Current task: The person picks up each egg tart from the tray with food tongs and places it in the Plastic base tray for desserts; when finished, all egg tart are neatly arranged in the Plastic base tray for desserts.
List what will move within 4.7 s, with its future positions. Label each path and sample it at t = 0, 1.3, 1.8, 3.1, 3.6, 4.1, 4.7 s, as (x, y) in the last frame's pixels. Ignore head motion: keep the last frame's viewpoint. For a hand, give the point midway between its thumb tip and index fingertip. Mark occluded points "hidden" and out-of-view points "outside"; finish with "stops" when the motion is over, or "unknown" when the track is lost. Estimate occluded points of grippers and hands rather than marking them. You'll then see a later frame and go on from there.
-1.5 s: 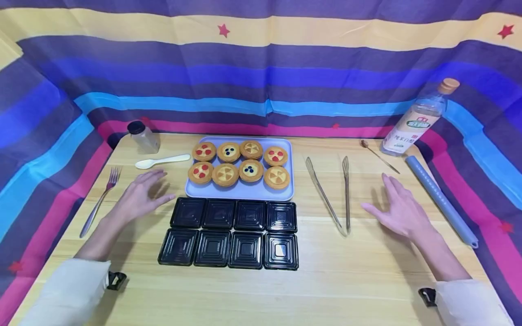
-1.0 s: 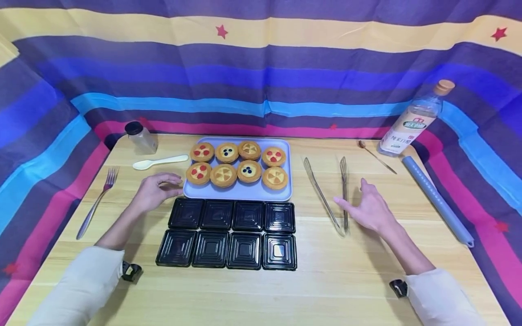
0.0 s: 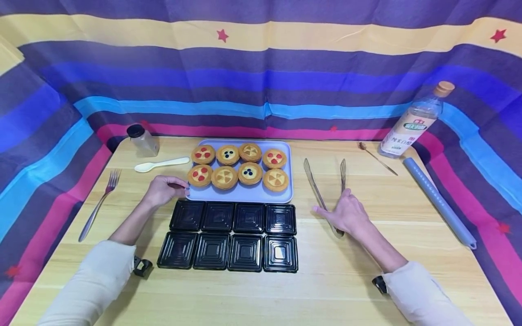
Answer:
metal food tongs: (332, 196) (331, 176) (320, 171) (299, 164) (300, 164) (308, 166) (316, 180)
egg tart with red fruit: (274, 158) (274, 158) (274, 158) (274, 158) (275, 157) (279, 157) (283, 169)
right hand: (333, 200) (339, 194) (335, 180) (310, 173) (312, 170) (320, 171) (333, 188)

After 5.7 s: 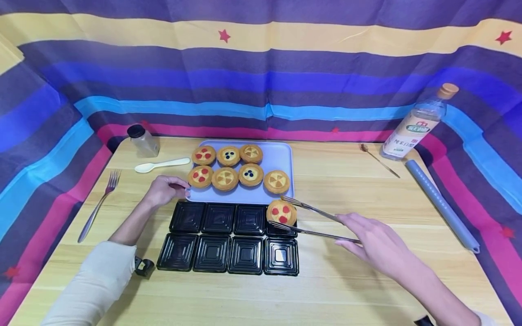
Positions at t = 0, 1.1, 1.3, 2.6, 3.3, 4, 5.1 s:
metal food tongs: (322, 225) (323, 227) (320, 224) (277, 161) (274, 160) (276, 160) (294, 170)
egg tart with orange wedges: (251, 154) (251, 154) (251, 154) (251, 154) (251, 154) (252, 154) (262, 161)
right hand: (336, 231) (333, 233) (332, 230) (290, 167) (285, 168) (286, 166) (308, 178)

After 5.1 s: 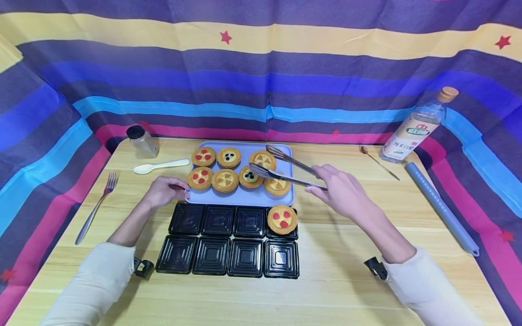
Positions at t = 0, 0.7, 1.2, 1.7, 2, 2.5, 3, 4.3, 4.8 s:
metal food tongs: (295, 172) (294, 204) (290, 220) (289, 222) (289, 222) (290, 212) (298, 193) (312, 191) (310, 188)
egg tart with orange wedges: (263, 163) (255, 197) (251, 215) stops
right hand: (309, 179) (308, 210) (302, 225) (300, 227) (300, 227) (302, 218) (309, 200) (323, 197) (322, 195)

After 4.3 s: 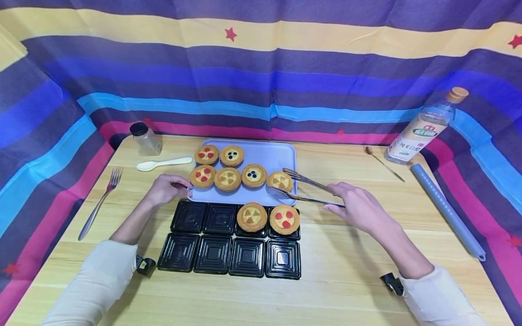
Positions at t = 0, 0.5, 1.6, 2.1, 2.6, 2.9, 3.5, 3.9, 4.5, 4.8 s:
metal food tongs: (316, 192) (314, 188) (258, 210) (253, 217) (253, 218) (253, 218) (262, 205) (280, 186) (285, 184) (285, 185)
egg tart with orange wedges: (280, 182) (278, 179) (220, 205) (218, 214) stops
right hand: (326, 198) (326, 196) (271, 216) (266, 223) (266, 224) (266, 223) (275, 210) (290, 193) (295, 190) (295, 190)

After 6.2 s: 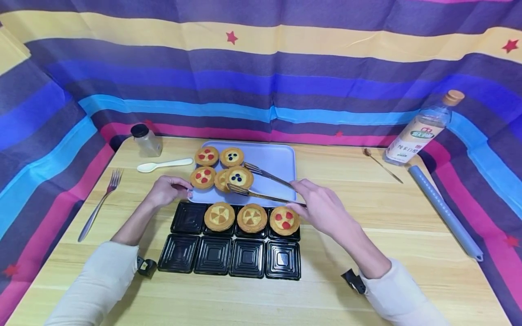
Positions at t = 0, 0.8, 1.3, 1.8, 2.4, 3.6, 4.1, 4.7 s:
metal food tongs: (276, 189) (234, 211) (221, 218) (220, 218) (220, 217) (248, 197) (258, 187) (257, 188)
egg tart with blueberries: (239, 179) (196, 207) (185, 218) stops
right hand: (287, 195) (248, 217) (232, 224) (229, 223) (231, 223) (257, 203) (266, 193) (267, 194)

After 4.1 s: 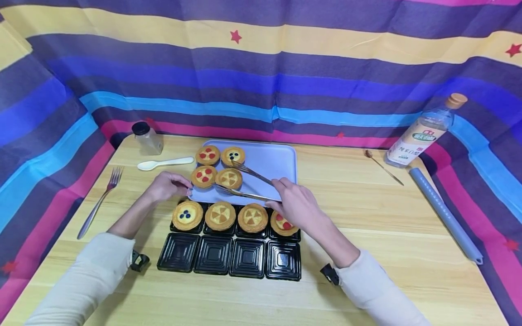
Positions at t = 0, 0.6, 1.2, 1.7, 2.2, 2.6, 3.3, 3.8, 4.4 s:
metal food tongs: (259, 187) (259, 188) (264, 188) (286, 203) (318, 238) (337, 266) (341, 273) (339, 272) (329, 260)
egg tart with orange wedges: (229, 180) (229, 181) (232, 180) (245, 193) (263, 228) (280, 253) (287, 259) stops
right hand: (267, 194) (268, 195) (274, 195) (298, 209) (333, 245) (351, 275) (355, 283) (355, 282) (338, 266)

